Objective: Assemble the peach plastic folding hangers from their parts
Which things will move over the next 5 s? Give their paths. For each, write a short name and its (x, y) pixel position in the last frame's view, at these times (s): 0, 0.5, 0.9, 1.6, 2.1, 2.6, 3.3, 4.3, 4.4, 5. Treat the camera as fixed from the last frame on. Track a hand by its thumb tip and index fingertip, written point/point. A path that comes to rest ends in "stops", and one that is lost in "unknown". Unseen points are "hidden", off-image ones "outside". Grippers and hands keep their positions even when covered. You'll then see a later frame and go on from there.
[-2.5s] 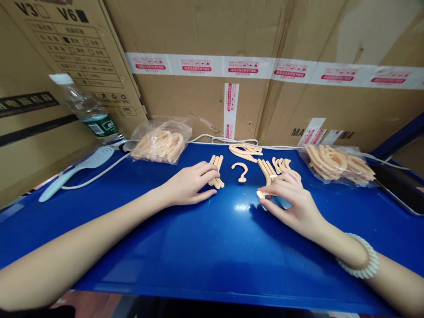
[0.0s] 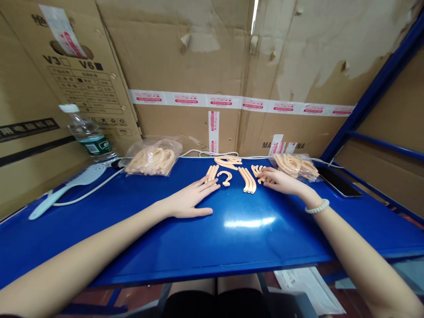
peach folding hanger: (228, 160) (228, 160) (228, 160) (228, 160) (228, 160) (228, 160) (228, 160) (232, 164) (233, 175) (228, 194)
left hand: (212, 212)/(220, 186) (213, 212)/(220, 186) (211, 204)/(213, 180) (210, 204)/(214, 185) (209, 202)/(219, 193) (209, 203)/(213, 203) (212, 205)/(216, 203) (208, 196)/(214, 176) (209, 191)/(214, 174) (221, 189)/(222, 195)
right hand: (263, 182)/(256, 179) (260, 182)/(256, 176) (258, 184)/(258, 175) (257, 184)/(256, 175) (256, 165)/(251, 162) (240, 160)/(240, 156) (233, 162)/(234, 159) (245, 157)/(245, 156) (249, 165)/(246, 162) (241, 188)/(241, 189)

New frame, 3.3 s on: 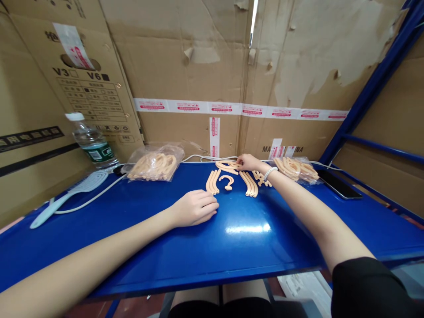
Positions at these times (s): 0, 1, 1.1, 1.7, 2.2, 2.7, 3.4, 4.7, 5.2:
peach folding hanger: (229, 164) (234, 169) (235, 179) (232, 195) (229, 193) (229, 197) (222, 220) (214, 204) (220, 205)
peach hooked hanger tip: hidden hidden hidden hidden hidden hidden hidden (267, 167) (267, 177)
left hand: (215, 210)/(219, 208) (212, 201)/(216, 180) (213, 195)/(217, 179) (225, 194)/(225, 200) (221, 190)/(219, 198) (223, 192)/(220, 202) (233, 207)/(233, 218) (225, 189)/(229, 192) (224, 192)/(229, 191)
right hand: (234, 167)/(235, 164) (247, 161)/(247, 160) (251, 169)/(248, 166) (244, 192)/(243, 193) (246, 190)/(248, 195) (250, 185)/(252, 185) (245, 203)/(237, 207) (270, 173)/(267, 170) (267, 175)/(265, 174)

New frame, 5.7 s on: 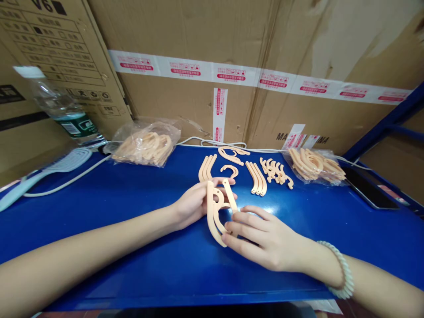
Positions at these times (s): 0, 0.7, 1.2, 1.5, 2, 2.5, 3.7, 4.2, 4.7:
peach folding hanger: (220, 210) (228, 209) (227, 201) (226, 201) (219, 196) (220, 197) (221, 198) (231, 200) (232, 202)
peach curved hanger arm: hidden hidden hidden (277, 193) (287, 195) (267, 168) (266, 175) stops
left hand: (226, 182)/(232, 182) (236, 200)/(231, 208) (230, 191)/(230, 209) (231, 191)/(231, 208) (225, 184)/(220, 198) (225, 184)/(220, 200) (228, 193)/(225, 204) (235, 200)/(234, 194) (227, 195)/(233, 191)
right hand: (238, 244)/(224, 239) (240, 230)/(236, 233) (250, 208)/(248, 216) (249, 210)/(248, 220) (250, 213)/(251, 222) (275, 179)/(269, 181) (257, 204)/(245, 197) (255, 216)/(234, 202) (259, 207)/(245, 186)

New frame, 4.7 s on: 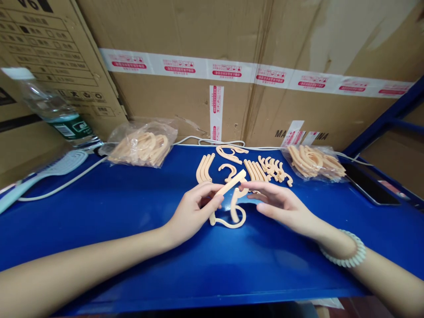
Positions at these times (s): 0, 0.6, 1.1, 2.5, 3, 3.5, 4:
peach folding hanger: (229, 201) (235, 208) (236, 210) (215, 210) (217, 211) (217, 208) (225, 208)
peach hooked hanger tip: hidden hidden hidden (271, 181) (280, 174) stops
left hand: (225, 194)/(230, 191) (224, 208)/(235, 201) (225, 208)/(223, 208) (221, 183)/(217, 187) (220, 182)/(216, 186) (219, 180)/(213, 185) (223, 184)/(218, 179)
right hand: (256, 206)/(242, 185) (244, 206)/(244, 214) (240, 210)/(240, 224) (272, 178)/(269, 185) (282, 169)/(272, 170) (260, 195)/(245, 188) (240, 228)/(239, 220)

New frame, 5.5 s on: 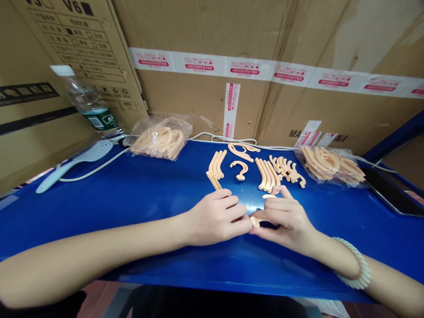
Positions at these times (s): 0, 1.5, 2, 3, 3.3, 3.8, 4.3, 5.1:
peach curved hanger arm: (219, 188) (214, 162) stops
peach hanger hook: (263, 212) (239, 167) stops
left hand: (250, 220)/(241, 223) (220, 184)/(228, 177) (219, 183)/(228, 177) (220, 184)/(228, 178) (220, 184)/(228, 178) (220, 184)/(228, 178) (221, 183)/(228, 179) (221, 180)/(227, 174)
right hand: (252, 225)/(255, 219) (243, 183)/(240, 181) (274, 174)/(264, 162) (288, 183)/(278, 174) (288, 182)/(278, 174) (289, 174)/(283, 164) (255, 205)/(252, 175) (260, 195)/(257, 170)

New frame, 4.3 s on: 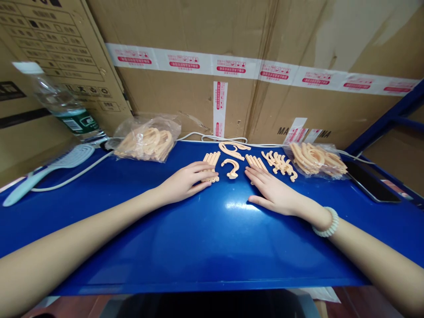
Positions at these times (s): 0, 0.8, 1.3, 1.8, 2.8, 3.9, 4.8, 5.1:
peach folding hanger: (234, 149) (234, 149) (234, 149) (238, 149) (241, 137) (229, 185) (229, 216) (228, 221)
left hand: (211, 182)/(218, 177) (211, 179)/(218, 173) (218, 152)/(225, 143) (236, 157)/(238, 151) (241, 147)/(246, 131) (214, 167)/(216, 179) (248, 200)/(239, 199) (242, 198)/(244, 211)
right hand: (246, 201)/(242, 173) (250, 191)/(247, 167) (248, 197)/(250, 198) (248, 199)/(254, 203) (257, 186)/(258, 193) (257, 179)/(261, 188) (249, 196)/(245, 197) (253, 198)/(246, 202)

